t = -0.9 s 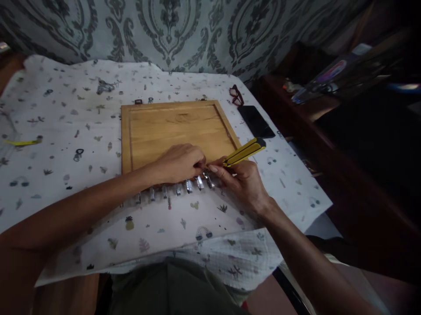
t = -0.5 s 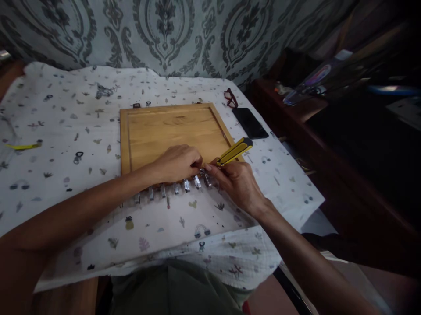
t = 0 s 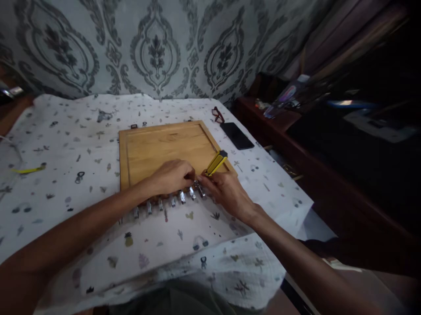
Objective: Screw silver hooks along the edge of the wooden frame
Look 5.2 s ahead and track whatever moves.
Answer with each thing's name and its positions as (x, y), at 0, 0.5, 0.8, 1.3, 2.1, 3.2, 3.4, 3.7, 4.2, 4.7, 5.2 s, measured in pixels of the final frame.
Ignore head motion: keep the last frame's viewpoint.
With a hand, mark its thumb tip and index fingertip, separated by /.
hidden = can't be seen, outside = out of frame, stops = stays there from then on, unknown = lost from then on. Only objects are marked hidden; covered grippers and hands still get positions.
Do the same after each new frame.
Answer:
yellow and black screwdriver: (214, 165) (215, 163) (217, 161) (223, 161) (224, 161) (216, 165) (218, 166) (218, 159) stops
left hand: (189, 181)/(191, 183) (228, 162)/(231, 150) (218, 160)/(223, 162) (219, 158)/(221, 167) (223, 160)/(222, 166) (222, 161)/(223, 165) (224, 160)/(229, 162) (224, 151)/(227, 153) (220, 155)/(228, 157) (220, 156)/(231, 158) (217, 153)/(231, 152)
right hand: (194, 173)/(209, 193) (198, 174)/(205, 190) (196, 177)/(204, 189) (199, 197)/(194, 185) (199, 196)/(205, 188) (200, 198)/(207, 186) (200, 198)/(203, 186) (200, 199)/(199, 184) (199, 199)/(199, 185) (199, 198)/(201, 186) (199, 199)/(203, 187)

